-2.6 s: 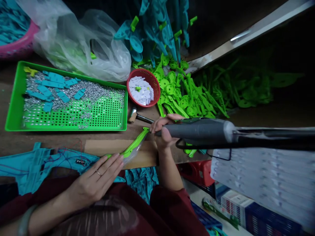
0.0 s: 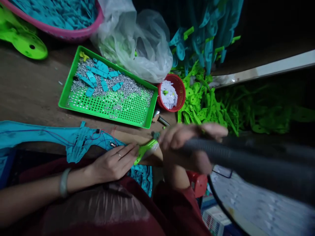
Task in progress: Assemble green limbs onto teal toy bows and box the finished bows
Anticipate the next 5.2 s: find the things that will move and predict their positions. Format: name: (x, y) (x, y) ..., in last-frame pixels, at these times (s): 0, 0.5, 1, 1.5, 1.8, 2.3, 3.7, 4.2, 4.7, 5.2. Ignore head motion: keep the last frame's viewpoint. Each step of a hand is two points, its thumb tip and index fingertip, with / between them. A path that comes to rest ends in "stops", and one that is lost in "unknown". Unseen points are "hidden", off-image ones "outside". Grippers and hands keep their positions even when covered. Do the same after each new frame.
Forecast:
grey electric screwdriver: hidden (191, 86) (237, 208) (205, 227) (180, 205) outside (246, 164) stops
teal bow half with wiring: (79, 142) (82, 143) (82, 142) (81, 142) (81, 141) (83, 141) (82, 145) (73, 145) (75, 147) (74, 145)
green limb with clear blade: (147, 149) (145, 148) (152, 146) (152, 146) (152, 145) (152, 145) (155, 148) stops
left hand: (130, 162)/(138, 154) (128, 160)/(136, 153) (128, 160)/(134, 156) (130, 162)/(135, 158) (130, 165)/(134, 158) (131, 165)/(136, 159) (89, 146)/(90, 145) (87, 150)/(89, 150) (76, 139)/(82, 138) (79, 145)/(84, 144)
right hand: (187, 138)/(192, 122) (148, 92)/(156, 84) (194, 196)/(205, 171) (160, 208)/(174, 175) (157, 193)/(164, 171) (159, 192)/(149, 182) (108, 154)/(103, 147) (104, 146)/(103, 134) (107, 142)/(102, 142) (100, 141)/(98, 140)

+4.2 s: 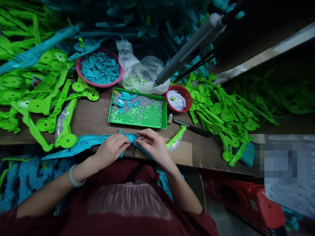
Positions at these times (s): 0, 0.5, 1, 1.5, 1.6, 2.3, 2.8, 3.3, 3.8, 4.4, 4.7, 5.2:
teal bow half with wiring: (121, 142) (122, 143) (120, 142) (121, 143) (121, 143) (129, 142) (132, 141) (129, 144) (128, 141) (126, 140) stops
left hand: (129, 144)/(130, 145) (122, 137)/(125, 137) (124, 141)/(126, 141) (121, 139)/(123, 138) (122, 140)/(123, 139) (132, 140)/(134, 139) (136, 144)/(138, 131) (140, 144)/(144, 139) (129, 147)/(132, 143) (129, 151)/(135, 145) (128, 151)/(133, 144) (127, 154)/(132, 147)
right hand: (138, 141)/(136, 134) (139, 138)/(136, 140) (135, 139)/(133, 139) (141, 140)/(139, 142) (141, 142)/(137, 142) (141, 140)/(142, 137) (146, 136)/(140, 138) (146, 143)/(138, 140) (141, 136)/(136, 136) (135, 137)/(132, 139) (135, 138)/(133, 140) (138, 145)/(132, 139)

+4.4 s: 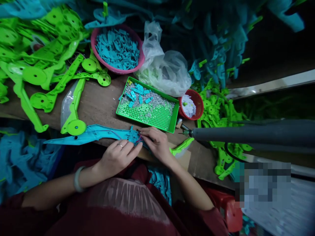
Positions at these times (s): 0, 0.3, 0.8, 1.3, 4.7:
right hand: (142, 136)/(138, 137) (141, 137)/(139, 138) (143, 144)/(138, 137) (153, 144)/(149, 142) unknown

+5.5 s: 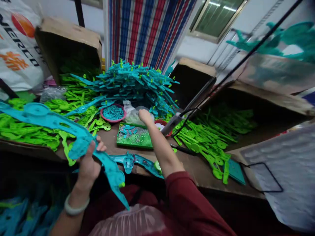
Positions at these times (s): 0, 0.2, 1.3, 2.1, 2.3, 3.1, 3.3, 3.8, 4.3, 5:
teal bow half with wiring: (128, 162) (128, 162) (128, 162) (128, 162) (128, 162) (128, 162) (128, 162) (128, 162) (131, 171) (128, 169)
teal bow cover half: (81, 141) (92, 153) (101, 162) (115, 155) (121, 156) (150, 157) (133, 156) (123, 160) (128, 162) (131, 163)
small green plastic peg: hidden hidden hidden (99, 135) (105, 133) hidden hidden hidden hidden hidden
left hand: (93, 142)/(93, 140) (93, 158)/(97, 141) (91, 143)/(97, 135) (119, 142)/(121, 147) (126, 146)/(128, 143) (135, 154)/(146, 147) (122, 153)/(131, 146) (66, 173)/(59, 169) (93, 173)/(87, 167) (97, 167)/(99, 162)

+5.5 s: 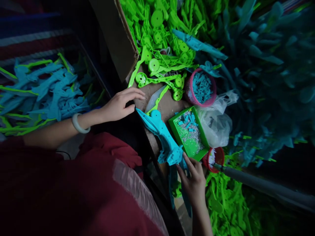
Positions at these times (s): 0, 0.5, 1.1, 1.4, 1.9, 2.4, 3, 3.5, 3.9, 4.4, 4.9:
grey electric screwdriver: (266, 187) (266, 187) (266, 187) (266, 187) (266, 187) (266, 187) (266, 187) (266, 187) (266, 187) (266, 187) outside
teal bow half with wiring: (163, 155) (163, 155) (163, 155) (163, 155) (170, 150) (178, 155) (166, 149) (159, 145) (159, 147) (154, 146) (165, 154)
teal bow cover half: (173, 153) (169, 147) (170, 149) (172, 149) (173, 147) (179, 151) (169, 144) (162, 142) (162, 143) (158, 142) (169, 150)
green limb with clear blade: (179, 189) (179, 189) (179, 189) (179, 189) (187, 178) (190, 178) (230, 205) (200, 190) (204, 188) (208, 189) (203, 182)
left hand: (135, 105)/(147, 102) (166, 161)/(184, 167) (166, 162)/(181, 168) (174, 181)/(193, 182) (179, 177)/(198, 188) (178, 180)/(203, 191) (183, 183)/(192, 187) (179, 188)/(186, 189) (183, 189)/(189, 192) (181, 187)/(186, 189) (195, 168)/(205, 162)
right hand: (179, 166)/(184, 153) (185, 194)/(194, 178) (184, 208)/(191, 194) (197, 213)/(189, 205) (194, 203)/(196, 197) (188, 200)/(189, 193) (242, 213)/(248, 208) (186, 192)/(191, 182) (193, 194)/(193, 182) (206, 195)/(213, 182) (291, 171)/(300, 156)

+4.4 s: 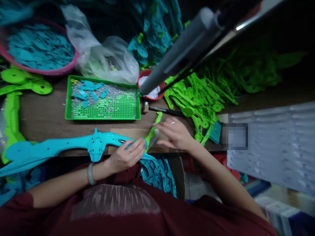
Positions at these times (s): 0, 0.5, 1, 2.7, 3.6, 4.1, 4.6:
grey electric screwdriver: (177, 52) (178, 34) (153, 85) (149, 107) (156, 96) (111, 170) hidden
teal bow half with wiring: (96, 151) (99, 153) (99, 153) (104, 146) (104, 146) (102, 146) (95, 150)
teal bow cover half: (96, 144) (99, 146) (99, 146) (104, 141) (104, 140) (103, 140) (96, 143)
left hand: (140, 152)/(147, 146) (120, 138)/(124, 121) (110, 130)/(114, 116) (99, 157)/(106, 148) (98, 154)/(106, 146) (98, 156)/(104, 148) (95, 150)/(100, 140)
right hand: (156, 136)/(152, 120) (138, 62)/(137, 29) (120, 92)/(119, 79) (95, 116)/(94, 113) (110, 101)/(110, 90) (87, 174)/(85, 165) unknown

